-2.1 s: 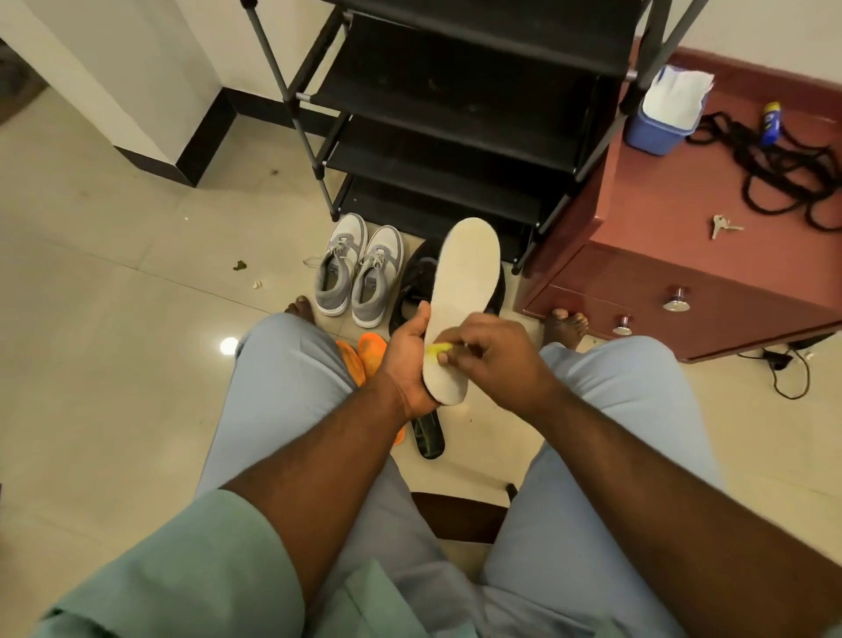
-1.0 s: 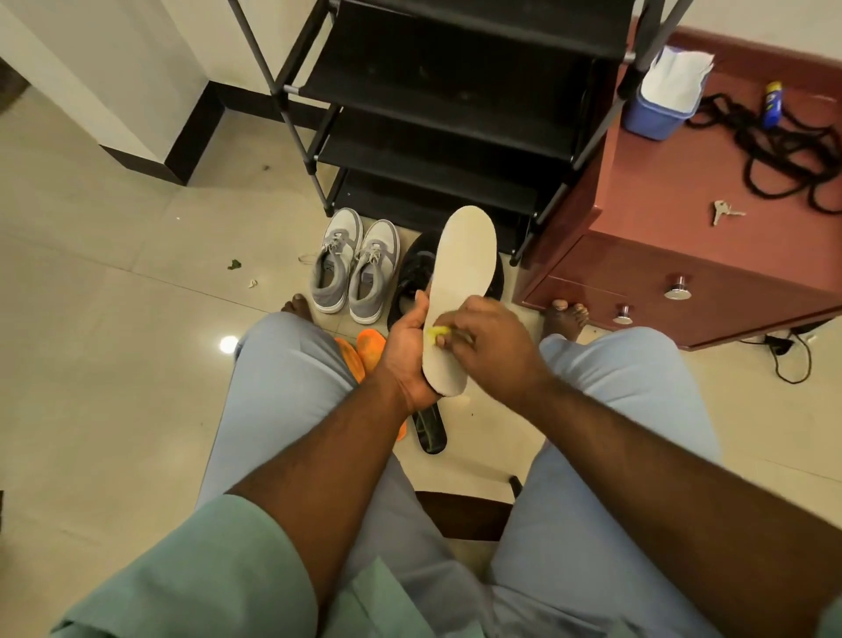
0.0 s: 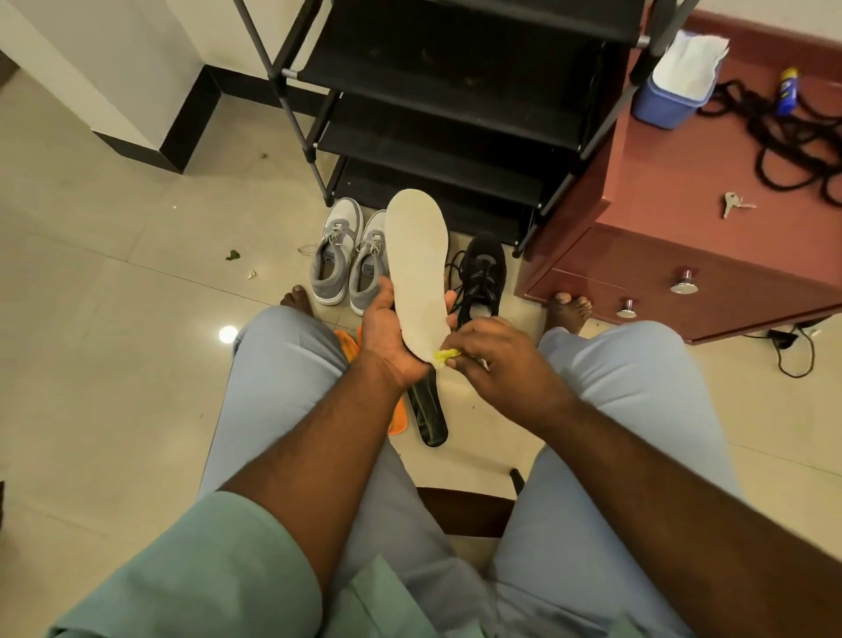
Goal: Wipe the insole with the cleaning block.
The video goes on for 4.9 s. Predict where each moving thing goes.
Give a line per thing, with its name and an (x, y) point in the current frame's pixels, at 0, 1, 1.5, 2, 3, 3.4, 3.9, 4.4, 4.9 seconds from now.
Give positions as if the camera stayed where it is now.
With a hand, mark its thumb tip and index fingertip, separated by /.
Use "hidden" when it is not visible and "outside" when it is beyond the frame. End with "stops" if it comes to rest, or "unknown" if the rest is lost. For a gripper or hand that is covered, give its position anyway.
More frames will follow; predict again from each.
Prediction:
black insole with white underside: (420, 276) (434, 275) (454, 286) (442, 291) (446, 393) (462, 435) stops
black insole with yellowish streaks: (425, 405) (425, 405) (425, 405) (425, 405) (425, 405) (425, 405) (426, 411) (427, 410) (464, 375)
small yellow cleaning block: (447, 355) (448, 324) (437, 333) (443, 355) (468, 323) (469, 367) (469, 368) (474, 368) (474, 290)
left hand: (387, 275)/(441, 277) (400, 279)/(456, 285) (419, 281)/(476, 295) (410, 281)/(472, 296) (474, 361)/(426, 338) (480, 399)/(431, 367) (417, 353)/(393, 341) (424, 338)/(413, 341) (423, 283)/(422, 279)
right hand: (451, 358)/(441, 346) (452, 327)/(445, 316) (444, 334)/(433, 326) (441, 359)/(432, 347) (462, 323)/(466, 325) (465, 367)/(466, 370) (468, 367)/(470, 367) (471, 367)/(478, 367) (468, 290)/(463, 286)

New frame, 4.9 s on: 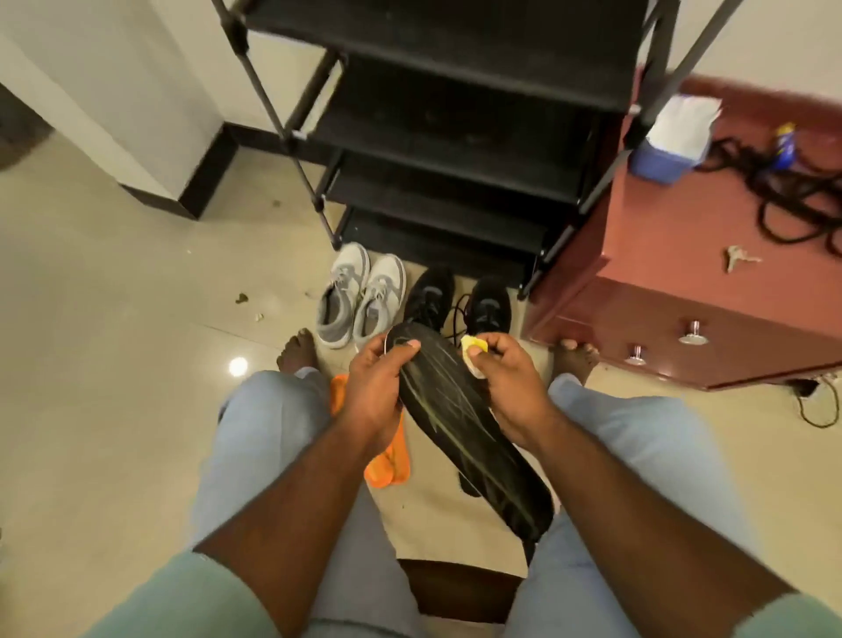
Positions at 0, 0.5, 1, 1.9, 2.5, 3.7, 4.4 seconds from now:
black insole with yellowish streaks: (467, 429) (460, 421) (466, 437) (473, 443) (463, 437) (471, 447) (469, 441)
small yellow cleaning block: (474, 350) (451, 339) (424, 308) (423, 327) (436, 320) (425, 355) (430, 333)
left hand: (421, 345)/(421, 338) (362, 307)/(426, 308) (419, 311)/(457, 313) (416, 306)/(451, 304) (429, 309)/(466, 319) (421, 305)/(449, 297) (418, 304)/(440, 291)
right hand: (468, 350)/(463, 346) (450, 342)/(448, 329) (435, 310)/(425, 299) (434, 327)/(424, 329) (435, 321)/(431, 317) (433, 350)/(421, 357) (439, 334)/(429, 333)

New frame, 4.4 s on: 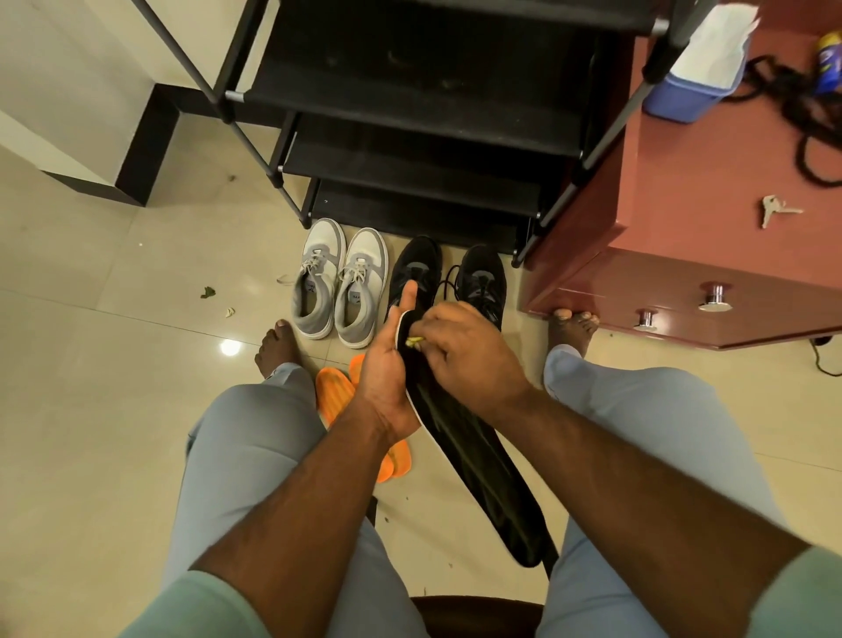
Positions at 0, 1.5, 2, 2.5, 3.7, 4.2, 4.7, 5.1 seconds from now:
black insole with yellowish streaks: (471, 441) (474, 438) (472, 421) (453, 400) (455, 411) (466, 410) (456, 400) (456, 400)
small yellow cleaning block: (414, 342) (421, 315) (428, 328) (436, 342) (405, 336) (412, 324) (427, 326) (430, 328)
left hand: (398, 305)/(424, 285) (397, 301)/(450, 312) (380, 305)/(428, 303) (368, 302)/(414, 299) (374, 303)/(414, 292) (385, 302)/(421, 293) (375, 295)/(415, 289) (377, 294)/(418, 290)
right hand: (425, 344)/(413, 342) (432, 312)/(420, 303) (433, 321)/(421, 313) (441, 335)/(429, 330) (406, 334)/(394, 326) (408, 326)/(398, 316) (422, 327)/(415, 320) (424, 328)/(418, 323)

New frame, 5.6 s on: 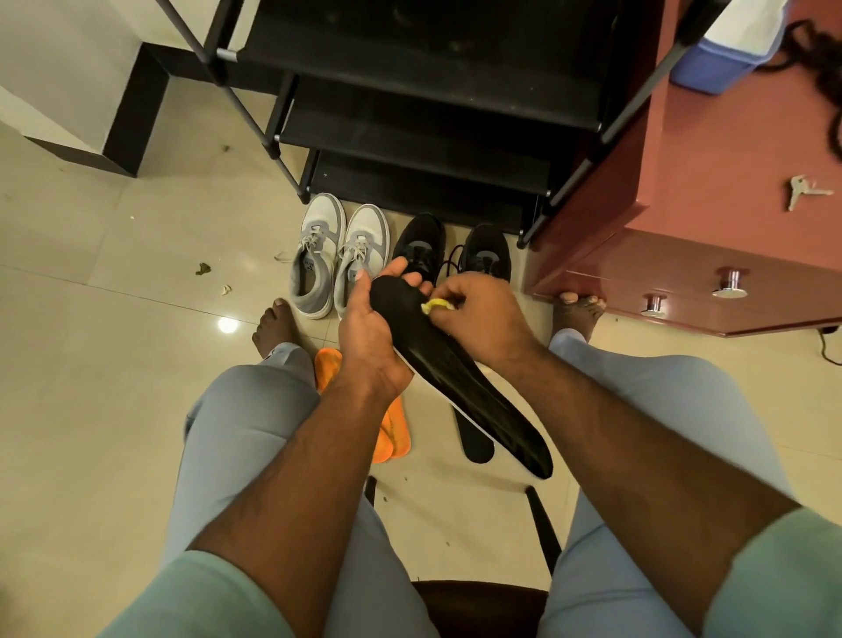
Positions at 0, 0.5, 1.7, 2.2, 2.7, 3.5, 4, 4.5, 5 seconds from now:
black insole with yellowish streaks: (455, 376) (441, 361) (439, 369) (443, 375) (439, 369) (437, 362) (435, 364) (435, 364) (447, 367)
small yellow cleaning block: (437, 305) (440, 298) (415, 316) (405, 317) (425, 317) (425, 301) (415, 321) (414, 319) (423, 298)
left hand: (368, 269)/(411, 263) (357, 260)/(445, 270) (387, 265)/(453, 284) (377, 262)/(452, 283) (370, 260)/(454, 278) (384, 263)/(462, 276) (381, 263)/(468, 286) (380, 264)/(467, 290) (395, 270)/(479, 296)
right hand: (431, 310)/(427, 306) (432, 292)/(433, 285) (410, 310)/(407, 317) (419, 318)/(403, 314) (439, 312)/(422, 307) (439, 300)/(425, 290) (421, 316)/(407, 311) (419, 317)/(404, 312) (428, 297)/(415, 293)

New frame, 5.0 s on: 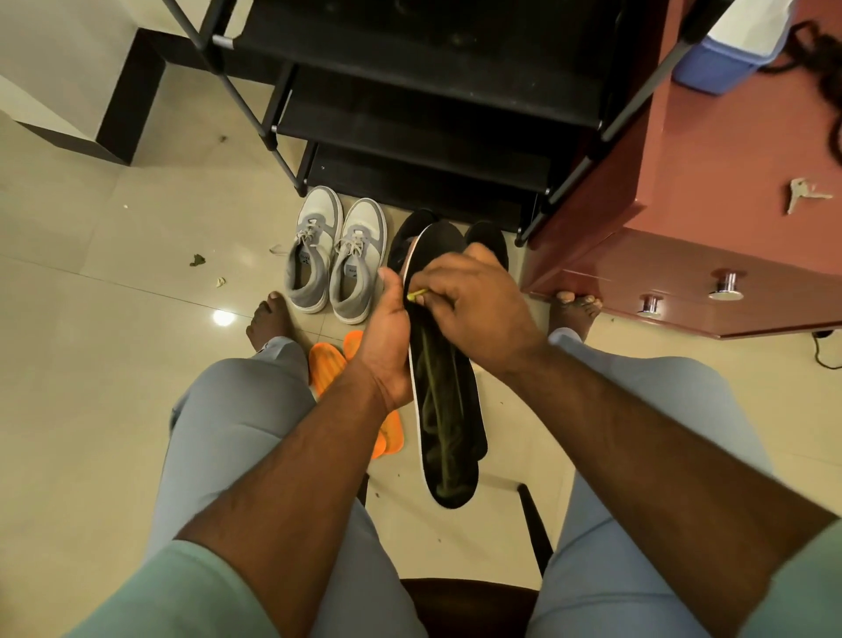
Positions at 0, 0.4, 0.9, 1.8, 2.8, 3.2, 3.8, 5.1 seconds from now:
black insole with yellowish streaks: (441, 364) (444, 368) (431, 353) (425, 345) (430, 348) (431, 349) (440, 345) (423, 340)
small yellow cleaning block: (418, 295) (427, 304) (427, 344) (430, 309) (415, 319) (415, 322) (445, 279) (393, 306)
left hand: (390, 265)/(474, 294) (391, 264)/(477, 294) (378, 258)/(467, 279) (359, 255)/(453, 267) (367, 259)/(458, 277) (373, 263)/(460, 282) (390, 264)/(460, 276) (371, 263)/(445, 283)
right hand: (423, 294)/(410, 289) (433, 304)/(421, 295) (434, 338)/(422, 339) (440, 305)/(426, 300) (406, 314)/(402, 304) (404, 314)/(408, 309) (443, 271)/(441, 268) (392, 301)/(391, 299)

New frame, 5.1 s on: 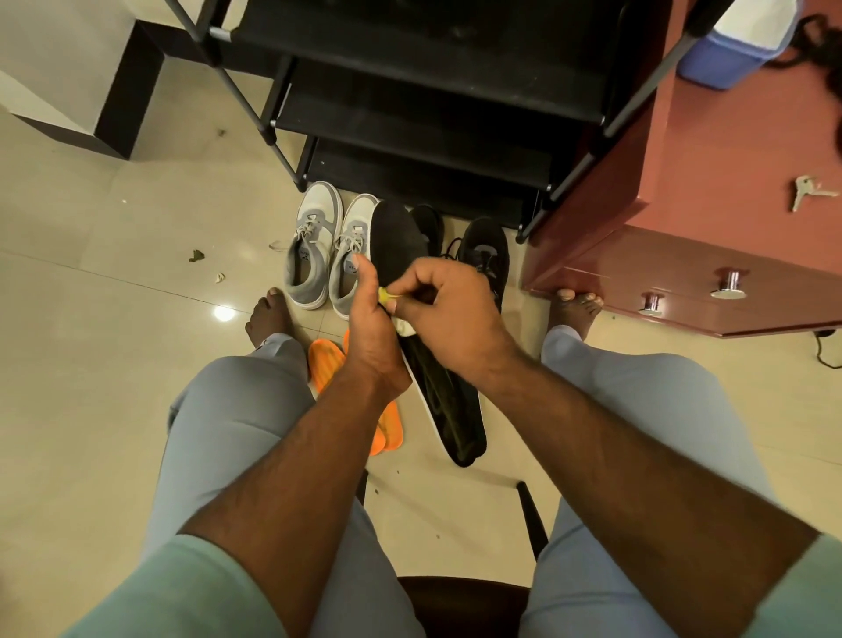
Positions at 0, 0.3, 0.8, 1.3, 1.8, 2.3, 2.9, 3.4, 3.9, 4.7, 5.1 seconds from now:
black insole with yellowish streaks: (421, 338) (423, 335) (430, 337) (441, 348) (430, 331) (435, 311) (435, 310) (436, 309) (423, 298) (447, 235) (450, 247)
small yellow cleaning block: (391, 304) (414, 305) (407, 272) (469, 229) (417, 299) (412, 315) (413, 286) (413, 279) (410, 300) (388, 370) (427, 292)
left hand: (370, 260)/(443, 281) (369, 257)/(450, 266) (396, 261)/(455, 267) (405, 260)/(479, 277) (389, 256)/(455, 268) (396, 263)/(466, 275) (386, 262)/(466, 277) (388, 265)/(466, 279) (376, 260)/(456, 278) (412, 231)/(442, 246) (410, 252)/(466, 261)
right hand: (390, 299)/(389, 297) (413, 296)/(412, 294) (403, 269)/(405, 263) (469, 221)/(470, 214) (420, 298)/(413, 290) (428, 319)/(414, 318) (427, 282)/(412, 283) (429, 272)/(413, 276) (424, 294)/(408, 296) (405, 369)/(393, 369) (442, 295)/(428, 293)

